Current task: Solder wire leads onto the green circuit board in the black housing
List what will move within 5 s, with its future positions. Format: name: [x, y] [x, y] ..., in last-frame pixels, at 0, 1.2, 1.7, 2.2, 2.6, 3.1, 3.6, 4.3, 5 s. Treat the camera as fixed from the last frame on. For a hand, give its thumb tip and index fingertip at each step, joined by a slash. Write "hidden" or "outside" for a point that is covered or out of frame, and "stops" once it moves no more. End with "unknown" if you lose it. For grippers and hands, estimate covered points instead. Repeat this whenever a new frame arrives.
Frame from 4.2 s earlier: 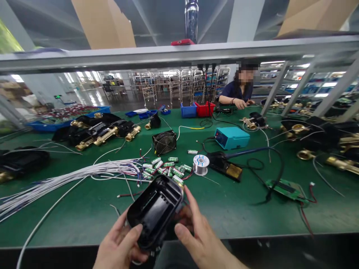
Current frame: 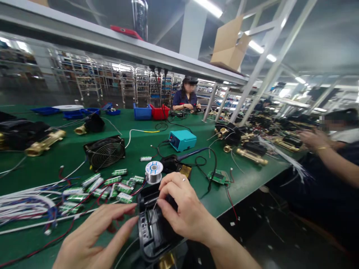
green circuit board with LCD: [218, 177] [217, 176] [207, 183] [193, 191] [178, 200] [176, 197] [174, 201] stops
blue-handled soldering iron: [191, 154] [191, 154] [191, 154] [191, 154] [191, 154] [191, 154] [191, 154] [196, 150] [214, 185]
left hand: [140, 219]/[138, 206] [152, 199]/[151, 204] [153, 195]/[153, 202] [153, 193]/[153, 201] [157, 199]/[159, 206] [157, 203]/[159, 209] [157, 201]/[158, 209] [154, 203]/[154, 210] [154, 204]/[153, 213]
right hand: [161, 200]/[160, 205] [218, 170]/[221, 169] unknown

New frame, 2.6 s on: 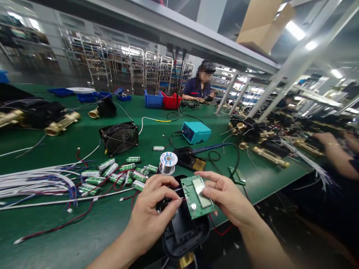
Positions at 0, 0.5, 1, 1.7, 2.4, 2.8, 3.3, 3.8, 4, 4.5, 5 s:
green circuit board with LCD: [197, 197] [195, 193] [193, 197] [194, 196] [193, 196] [193, 196] [193, 196] [194, 196] [193, 196] [188, 191] [188, 194]
blue-handled soldering iron: [206, 149] [206, 149] [206, 149] [215, 145] [243, 188] [243, 188] [243, 188] [270, 166] [254, 168] [191, 189] [198, 189]
left hand: [178, 195]/[180, 203] [177, 199]/[180, 206] [177, 197]/[178, 206] [174, 198]/[175, 206] [174, 199]/[174, 209] [173, 200]/[175, 208] [174, 200]/[175, 209] [172, 199]/[173, 209] [172, 199]/[174, 209] [172, 200]/[175, 208] [176, 196]/[179, 202]
right hand: [199, 189]/[193, 176] [199, 183]/[194, 171] [198, 186]/[193, 175] [208, 141]/[209, 147] [256, 176]/[243, 182] [253, 176]/[241, 183] [251, 177]/[240, 183] [291, 166]/[272, 160] [247, 179]/[251, 173] [184, 195]/[180, 200] [189, 194]/[185, 198]

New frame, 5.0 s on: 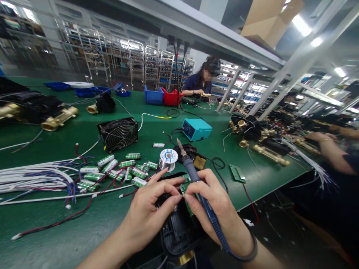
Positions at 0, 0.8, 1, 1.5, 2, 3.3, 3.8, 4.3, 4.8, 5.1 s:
blue-handled soldering iron: [199, 187] [255, 189] [252, 189] [245, 189] [245, 188] [210, 185] [209, 194] [212, 195] stops
thin grey cable: hidden hidden hidden hidden hidden hidden outside [185, 265] outside outside
left hand: [177, 193]/[180, 199] [176, 199]/[179, 206] [177, 198]/[179, 207] [177, 198]/[178, 206] [177, 198]/[178, 207] [169, 186]/[172, 191] [138, 235]/[144, 235] outside unknown
right hand: [191, 192]/[186, 196] [270, 180]/[251, 182] [268, 177]/[248, 184] [258, 175]/[241, 182] [256, 175]/[241, 183] [200, 198]/[199, 195] stops

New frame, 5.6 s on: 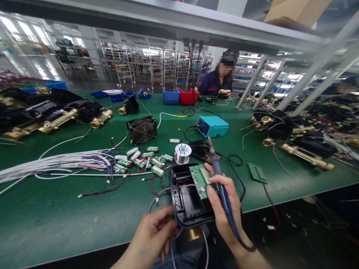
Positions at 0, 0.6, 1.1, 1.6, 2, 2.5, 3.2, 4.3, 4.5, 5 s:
green circuit board with LCD: [201, 182] [201, 181] [200, 179] [199, 177] [200, 176] [198, 172] [205, 181] stops
blue-handled soldering iron: [221, 183] [221, 183] [194, 187] [212, 172] [216, 170] [211, 174] [256, 175] [253, 178] stops
thin grey cable: [173, 258] [181, 262] [179, 256] hidden hidden hidden hidden hidden hidden hidden
left hand: [181, 219]/[182, 220] [170, 214]/[180, 216] [177, 209]/[179, 222] [191, 182]/[198, 186] [197, 181]/[198, 189] [192, 182]/[197, 187] [190, 183]/[191, 191] stops
right hand: [210, 186]/[208, 182] [209, 186]/[207, 178] [188, 192]/[184, 197] [203, 180]/[199, 183] [202, 181]/[201, 179] [201, 183]/[199, 185] [255, 176]/[252, 162] [266, 164]/[250, 174] stops

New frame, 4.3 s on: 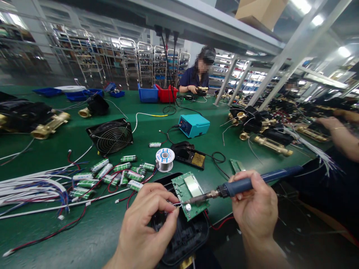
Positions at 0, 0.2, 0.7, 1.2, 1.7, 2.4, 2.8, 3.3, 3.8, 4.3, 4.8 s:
green circuit board with LCD: [190, 195] [190, 195] [190, 195] [190, 195] [183, 186] [184, 190] [190, 196] stops
blue-handled soldering iron: [241, 186] [241, 186] [240, 186] [249, 182] [189, 200] [201, 195] [221, 191] [255, 182] [243, 185] stops
right hand: [254, 170]/[238, 180] [253, 170]/[236, 180] [252, 170]/[235, 181] [263, 170]/[242, 173] [178, 212]/[172, 212] [192, 204]/[187, 207] [210, 196]/[205, 190] [269, 177]/[246, 173] [257, 169]/[240, 179] [253, 169]/[236, 180] [252, 170]/[235, 180]

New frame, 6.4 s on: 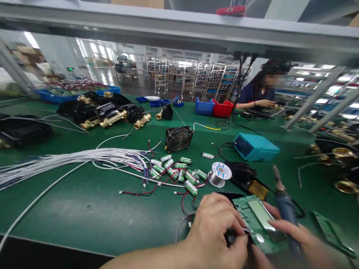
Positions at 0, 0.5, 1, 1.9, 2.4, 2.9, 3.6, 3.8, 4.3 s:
green circuit board with LCD: [260, 223] [258, 220] [256, 217] hidden hidden [254, 216] [254, 216] [256, 218] [245, 209]
blue-handled soldering iron: [288, 217] [286, 219] [283, 222] hidden hidden [280, 223] [284, 227] [298, 246] [283, 232]
white cable with wire leads: hidden hidden [132, 167] [105, 147] [115, 160] [135, 179] [117, 189] [114, 188] [136, 194]
left hand: [241, 232]/[243, 241] [163, 196]/[168, 199] [141, 176]/[142, 179] [107, 135]/[107, 132] [118, 149]/[115, 148] [102, 169]/[108, 162] [176, 204]/[181, 201] [179, 190]/[180, 190] [215, 186]/[206, 188]

